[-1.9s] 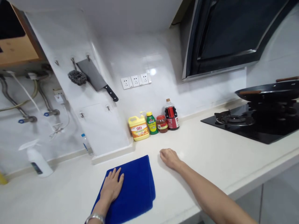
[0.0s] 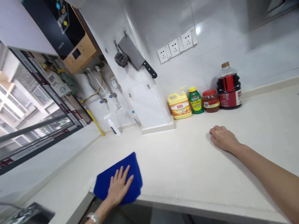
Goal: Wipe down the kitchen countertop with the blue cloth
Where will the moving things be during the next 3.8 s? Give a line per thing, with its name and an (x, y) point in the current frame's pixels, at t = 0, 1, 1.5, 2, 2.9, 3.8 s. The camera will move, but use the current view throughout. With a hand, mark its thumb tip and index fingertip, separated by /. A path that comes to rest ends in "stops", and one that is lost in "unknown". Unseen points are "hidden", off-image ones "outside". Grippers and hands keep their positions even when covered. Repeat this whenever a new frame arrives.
blue cloth: (119, 180) (164, 145) (141, 158) (116, 171) (182, 158) (130, 154)
left hand: (131, 177)/(127, 167) (178, 142)/(176, 136) unknown

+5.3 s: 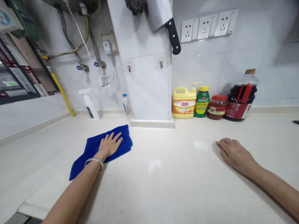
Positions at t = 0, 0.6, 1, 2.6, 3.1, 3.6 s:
blue cloth: (102, 148) (110, 135) (107, 139) hidden (28, 187) (87, 189)
left hand: (121, 138)/(119, 132) (126, 126)/(127, 122) (124, 131)/(122, 127) unknown

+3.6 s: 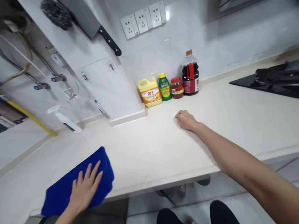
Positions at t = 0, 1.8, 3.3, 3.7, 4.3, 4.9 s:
blue cloth: (80, 184) hidden (147, 131) (138, 144) (122, 168) (157, 137)

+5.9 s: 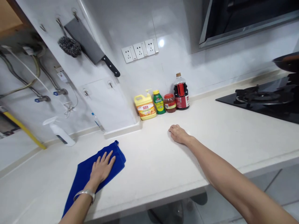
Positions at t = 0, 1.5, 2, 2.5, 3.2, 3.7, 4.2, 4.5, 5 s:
blue cloth: (95, 171) (139, 147) (116, 164) (85, 187) (149, 156) (144, 143) (132, 157) (123, 168) (165, 150)
left hand: (113, 158)/(112, 152) (153, 141)/(152, 135) unknown

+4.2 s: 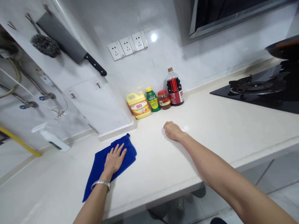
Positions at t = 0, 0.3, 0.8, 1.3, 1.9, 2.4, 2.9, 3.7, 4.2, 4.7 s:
blue cloth: (126, 159) (117, 171) (159, 149) (159, 149) (157, 175) (141, 156) (169, 129) (188, 166) (149, 169) (147, 143)
right hand: (167, 130)/(165, 130) (167, 129)/(165, 129) (160, 131)/(158, 130) (150, 144)/(149, 135) (143, 173)/(138, 158) (130, 155)/(129, 146) (159, 125)/(162, 120) (177, 163)/(170, 149) (136, 167)/(133, 154) (136, 142)/(137, 134)

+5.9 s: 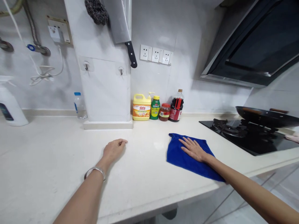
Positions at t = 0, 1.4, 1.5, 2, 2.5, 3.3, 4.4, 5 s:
blue cloth: (192, 156) (164, 144) (172, 143) (201, 153) (195, 172) (142, 162) (203, 151) (194, 170)
left hand: (123, 142)/(126, 143) (124, 139)/(126, 141) (124, 139)/(127, 141) (124, 141)/(127, 143) (124, 141)/(127, 143) (125, 141)/(126, 142) (126, 141)/(127, 142) (152, 159)/(156, 160)
right hand: (181, 148)/(179, 140) (157, 138)/(156, 132) (163, 137)/(163, 132) (191, 145)/(189, 138) (185, 167)/(179, 154) (133, 156)/(130, 146) (193, 144)/(191, 138) (180, 168)/(175, 152)

